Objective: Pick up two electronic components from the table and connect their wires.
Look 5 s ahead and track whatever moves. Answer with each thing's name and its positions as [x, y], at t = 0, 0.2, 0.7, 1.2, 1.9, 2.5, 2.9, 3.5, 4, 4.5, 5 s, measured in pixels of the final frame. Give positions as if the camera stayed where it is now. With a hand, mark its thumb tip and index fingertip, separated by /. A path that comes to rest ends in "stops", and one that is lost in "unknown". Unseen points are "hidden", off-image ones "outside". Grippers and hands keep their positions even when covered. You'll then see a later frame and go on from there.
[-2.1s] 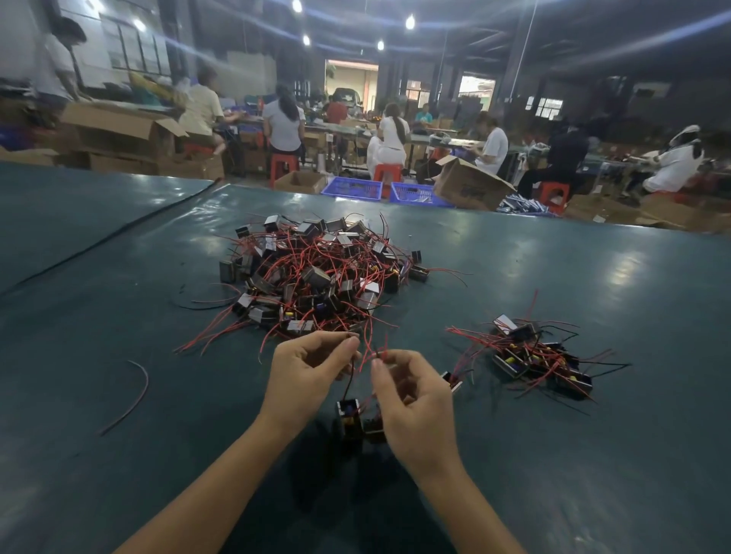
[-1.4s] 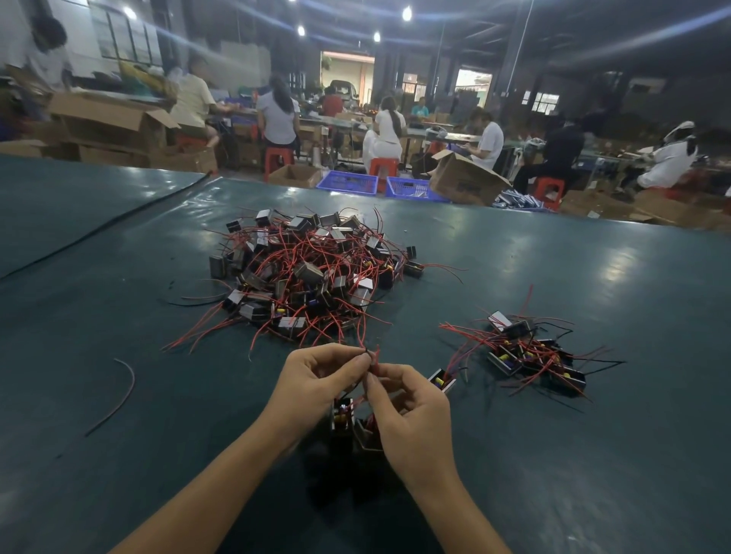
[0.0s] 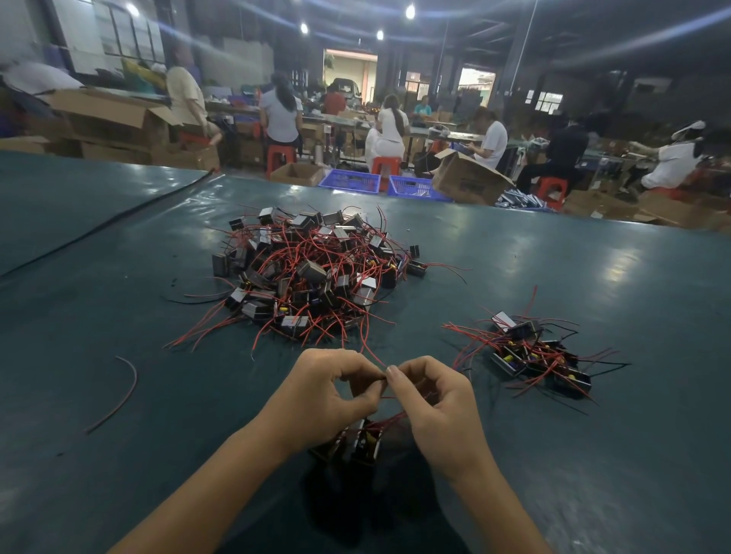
black electronic module with red and black wires: [330, 448] [329, 448] [334, 437] [338, 445] [331, 441] [343, 431] [340, 428] [337, 426] [329, 451] [343, 422] [345, 430]
black electronic module with red and black wires: [365, 444] [366, 444] [351, 434] [354, 442] [348, 440] [355, 440] [336, 448] [337, 444] [342, 450] [333, 441] [330, 447]
right hand: [386, 368]/[384, 385] [389, 373]/[392, 401] [381, 378]/[385, 380] [392, 383]/[406, 405] [386, 378]/[385, 378] [385, 381]/[385, 388] [375, 387]/[385, 393] [380, 377]/[382, 374] [381, 381]/[387, 407] [381, 385]/[377, 379] [383, 382]/[383, 403]

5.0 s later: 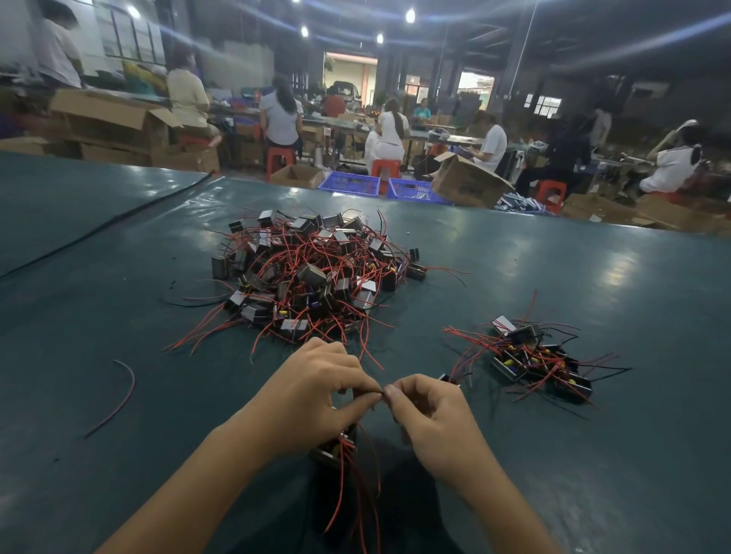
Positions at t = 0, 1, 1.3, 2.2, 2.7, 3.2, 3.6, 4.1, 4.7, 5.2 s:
black electronic module with red and black wires: [345, 436] [344, 410] [323, 401] [335, 431] [338, 436] [331, 456] [330, 451] [326, 438] [337, 447] [337, 456]
black electronic module with red and black wires: [330, 454] [334, 427] [339, 418] [402, 424] [407, 416] [406, 465] [398, 463] [402, 438] [399, 456] [396, 457]
left hand: [380, 399]/[382, 401] [353, 351]/[358, 360] [334, 333]/[338, 335] [371, 355]/[362, 366] [365, 382]/[371, 382] [356, 356]/[363, 358] [349, 348]/[353, 355] [342, 348]/[348, 357] [358, 364]/[362, 363] [375, 380]/[377, 379]
right hand: [384, 387]/[384, 408] [409, 357]/[395, 366] [373, 390]/[379, 372] [417, 366]/[410, 362] [429, 359]/[426, 341] [414, 365]/[403, 367] [423, 362]/[419, 368] [437, 352]/[434, 359] [405, 365]/[398, 388] [403, 371]/[402, 375]

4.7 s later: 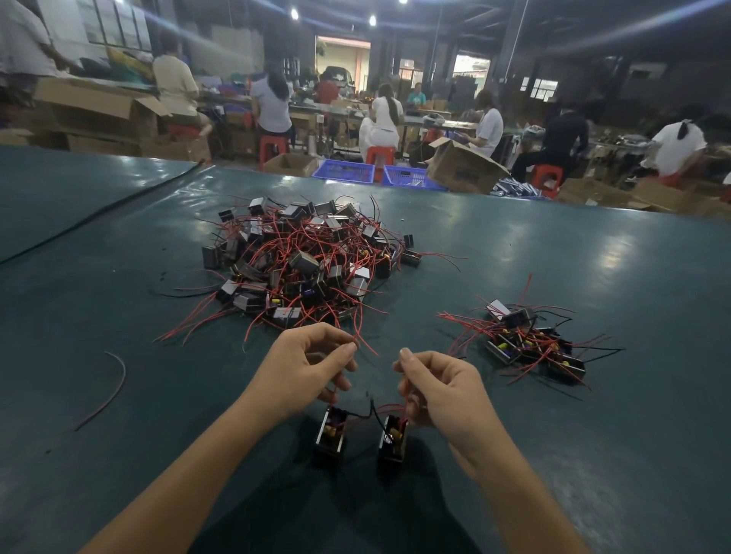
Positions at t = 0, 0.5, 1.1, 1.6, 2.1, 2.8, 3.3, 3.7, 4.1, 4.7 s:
black electronic module with red and black wires: [331, 432] [331, 441] [332, 442] [328, 444] [326, 441] [329, 445] [330, 443] [328, 443] [320, 447] [319, 438]
black electronic module with red and black wires: [393, 439] [389, 440] [389, 440] [387, 442] [387, 441] [381, 441] [372, 446] [371, 448] [371, 448] [357, 446]
left hand: [351, 349]/[354, 349] [368, 366]/[370, 364] [381, 372]/[383, 371] [395, 384]/[393, 378] [380, 368]/[383, 376] [388, 375]/[390, 383] [382, 373]/[382, 388] [382, 374]/[383, 387] [386, 388]/[386, 394] [378, 385]/[380, 394]
right hand: [397, 350]/[391, 373] [396, 355]/[395, 359] [387, 361]/[381, 354] [385, 365]/[385, 376] [387, 356]/[392, 374] [389, 356]/[389, 379] [383, 364]/[380, 369] [384, 369]/[386, 382] [388, 383]/[398, 408] [379, 375]/[382, 384]

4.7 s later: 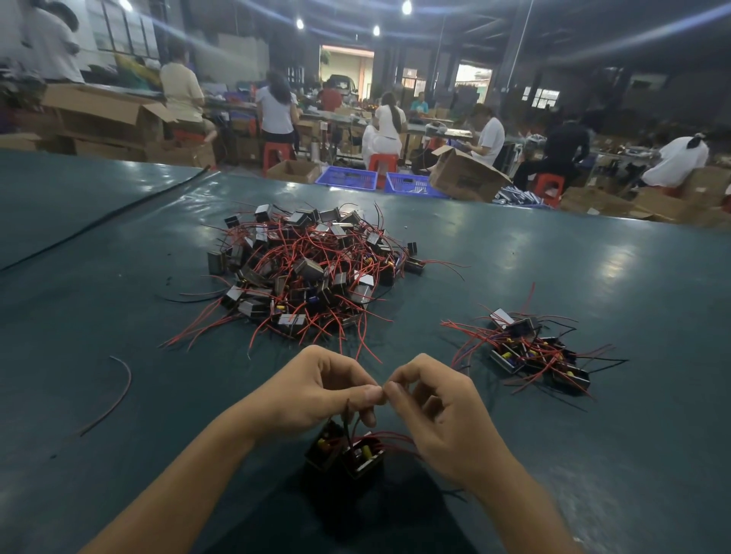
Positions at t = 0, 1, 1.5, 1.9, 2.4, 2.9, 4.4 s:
black electronic module with red and black wires: [326, 447] [319, 447] [322, 443] [321, 445] [315, 453] [318, 449] [400, 383]
black electronic module with red and black wires: [363, 456] [361, 455] [362, 454] [361, 454] [361, 454] [361, 455] [426, 404]
left hand: [384, 394]/[386, 403] [387, 392]/[385, 401] [381, 389]/[384, 398] [378, 389]/[383, 401] [385, 389]/[384, 396] [385, 387]/[384, 397] [357, 370]/[368, 368]
right hand: [385, 384]/[388, 393] [384, 379]/[390, 401] [386, 389]/[383, 387] [381, 387]/[384, 392] [383, 378]/[383, 394] [384, 381]/[387, 397] [441, 346]/[434, 353]

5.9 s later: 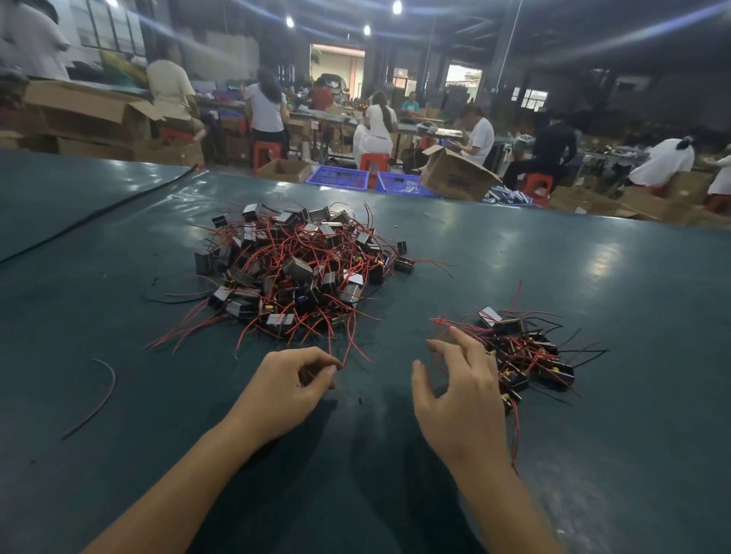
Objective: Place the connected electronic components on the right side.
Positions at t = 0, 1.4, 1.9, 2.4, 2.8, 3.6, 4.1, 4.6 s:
black electronic module with red and black wires: hidden [326, 364] [321, 364] [316, 364] [315, 373] [306, 369] [333, 392] [338, 413]
black electronic module with red and black wires: hidden hidden hidden [360, 267] [360, 358] [453, 361] [367, 422] [358, 435]
left hand: [332, 369]/[344, 370] [318, 342]/[337, 339] [312, 335]/[323, 338] [310, 335]/[321, 337] [315, 342]/[325, 342] [308, 340]/[309, 335] [346, 359]/[346, 355] [351, 387]/[349, 380]
right hand: [418, 361]/[427, 343] [388, 287]/[370, 290] [328, 277]/[335, 288] [369, 278]/[366, 273] [377, 334]/[374, 329] [454, 320]/[470, 306] [355, 379]/[358, 362] [364, 379]/[366, 367]

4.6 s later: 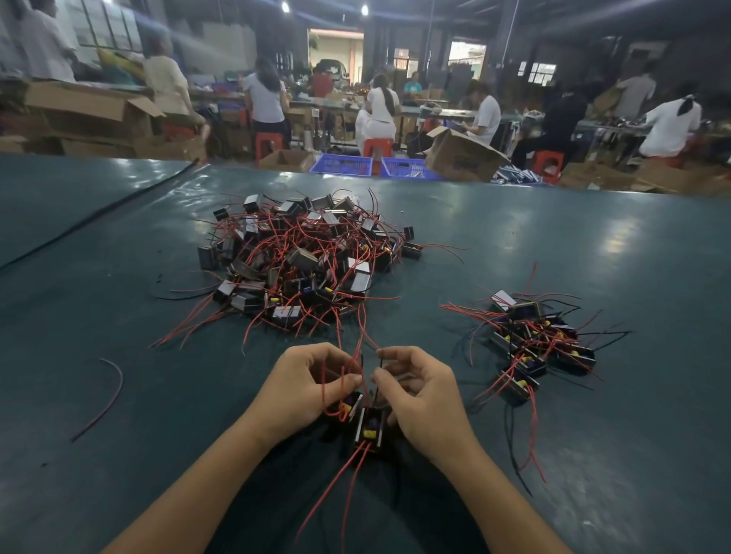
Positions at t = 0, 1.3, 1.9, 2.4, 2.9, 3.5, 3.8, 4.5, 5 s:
black electronic module with red and black wires: [348, 406] [352, 421] [353, 421] [356, 427] [347, 432] [339, 433] [340, 429] hidden hidden
black electronic module with red and black wires: [370, 428] [369, 435] [360, 432] [359, 449] [360, 455] [359, 455] [359, 458] stops
left hand: [361, 379]/[359, 371] [366, 380]/[362, 348] [357, 368]/[360, 359] [363, 373]/[377, 371] [366, 377]/[380, 378] [364, 377]/[376, 376] [365, 378]/[379, 378] [383, 382]/[382, 388] [380, 387]/[380, 388]
right hand: [374, 370]/[375, 358] [370, 367]/[369, 365] [377, 366]/[377, 363] [371, 366]/[371, 367] [374, 368]/[371, 361] [370, 368]/[376, 357] [372, 370]/[371, 364] [374, 367]/[372, 367] [382, 368]/[387, 393]

